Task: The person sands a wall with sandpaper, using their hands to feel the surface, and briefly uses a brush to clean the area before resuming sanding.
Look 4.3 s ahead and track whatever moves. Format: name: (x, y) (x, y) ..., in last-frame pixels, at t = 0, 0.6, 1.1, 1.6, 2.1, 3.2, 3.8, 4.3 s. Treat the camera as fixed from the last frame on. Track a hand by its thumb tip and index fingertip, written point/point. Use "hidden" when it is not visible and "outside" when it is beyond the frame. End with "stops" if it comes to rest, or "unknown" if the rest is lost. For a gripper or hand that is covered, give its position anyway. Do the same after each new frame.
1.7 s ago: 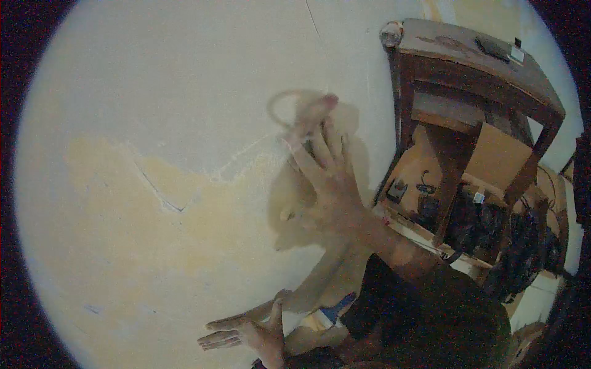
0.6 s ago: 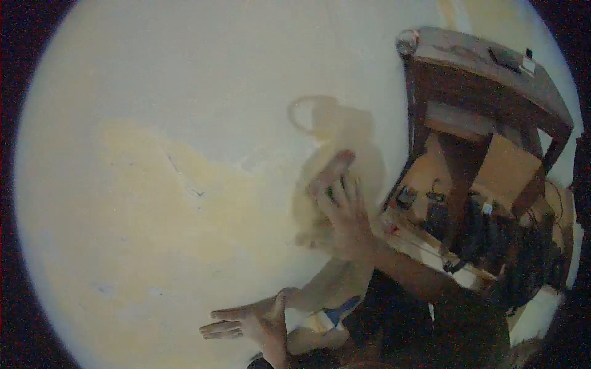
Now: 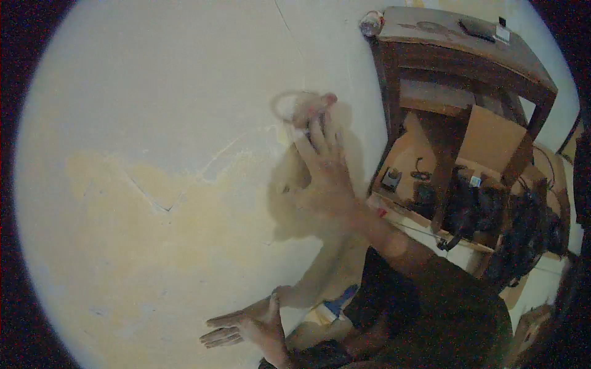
folded piece of sandpaper: (314, 112) (322, 200) (334, 248) (322, 300) (333, 296) (337, 298) (222, 218) (47, 169)
left hand: (277, 300)/(252, 305) (271, 305)/(224, 317) (189, 316)/(151, 346) (122, 230)/(63, 248) (295, 297)/(285, 267) (190, 304)/(121, 313) (172, 351)/(139, 366) (187, 368)/outside
right hand: (287, 188)/(295, 124) (303, 263)/(311, 211) (328, 264)/(333, 256) (321, 309)/(322, 302) (332, 304)/(331, 296) (334, 306)/(334, 300) (206, 244)/(208, 185) (46, 194)/(49, 154)

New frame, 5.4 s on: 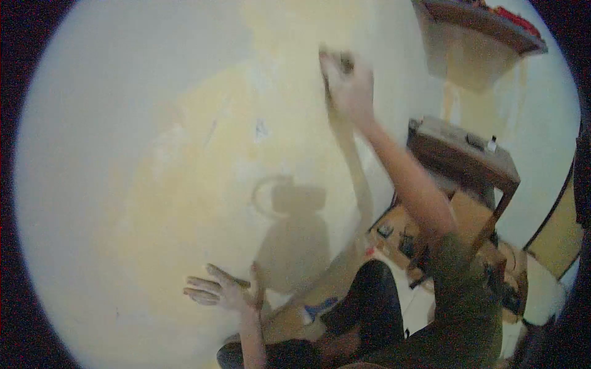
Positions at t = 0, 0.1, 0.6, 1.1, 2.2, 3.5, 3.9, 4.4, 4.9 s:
folded piece of sandpaper: (337, 61) (338, 28) (330, 66) (319, 84) (322, 88) (336, 70) (333, 65) (343, 25) (352, 8)
left hand: (250, 264)/(201, 262) (250, 265)/(199, 263) (259, 269)/(210, 266) (256, 274)/(213, 267) unknown
right hand: (322, 55)/(329, 61) (323, 22)/(331, 29) (314, 62)/(321, 60) (304, 82)/(316, 84) (314, 75)/(326, 79) (325, 62)/(334, 80) (323, 54)/(335, 63) (329, 19)/(342, 29) (341, 9)/(352, 17)

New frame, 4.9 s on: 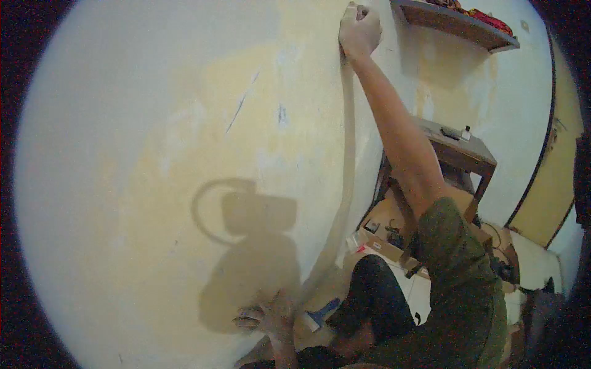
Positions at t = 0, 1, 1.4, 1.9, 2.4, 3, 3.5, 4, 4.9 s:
folded piece of sandpaper: (357, 12) (341, 53) (358, 30) (358, 34) (343, 62) (349, 51) (354, 43) (330, 80) (337, 47)
left hand: (280, 296)/(248, 291) (298, 293)/(267, 285) (301, 296)/(270, 289) (304, 296)/(270, 289) (306, 297)/(275, 290) (296, 297)/(272, 287) (302, 294)/(276, 287) stops
right hand: (348, 12)/(355, 21) (333, 42)/(341, 55) (349, 21)/(354, 35) (351, 27)/(355, 37) (341, 49)/(345, 55) (343, 26)/(351, 33) (346, 38)/(352, 49) (323, 67)/(335, 78) (322, 41)/(333, 48)

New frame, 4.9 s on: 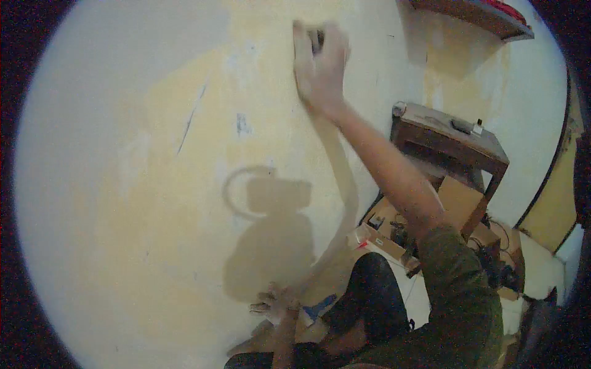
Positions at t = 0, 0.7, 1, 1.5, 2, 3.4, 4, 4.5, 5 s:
folded piece of sandpaper: (311, 38) (326, 80) (310, 41) (314, 99) (328, 164) (286, 292) (268, 283) (270, 284) (274, 270)
left hand: (297, 293)/(269, 284) (288, 293)/(268, 283) (290, 295)/(268, 284) (299, 298)/(276, 286) (295, 292)/(272, 284) (331, 150)/(338, 126) (274, 72)/(278, 42) (288, 138)/(299, 118) (275, 229)/(277, 212)
right hand: (291, 33)/(308, 39) (304, 65)/(321, 76) (292, 34)/(315, 45) (297, 87)/(313, 92) (316, 165)/(321, 163) (284, 285)/(281, 287) (267, 279)/(263, 280) (265, 276)/(262, 279) (273, 259)/(269, 269)

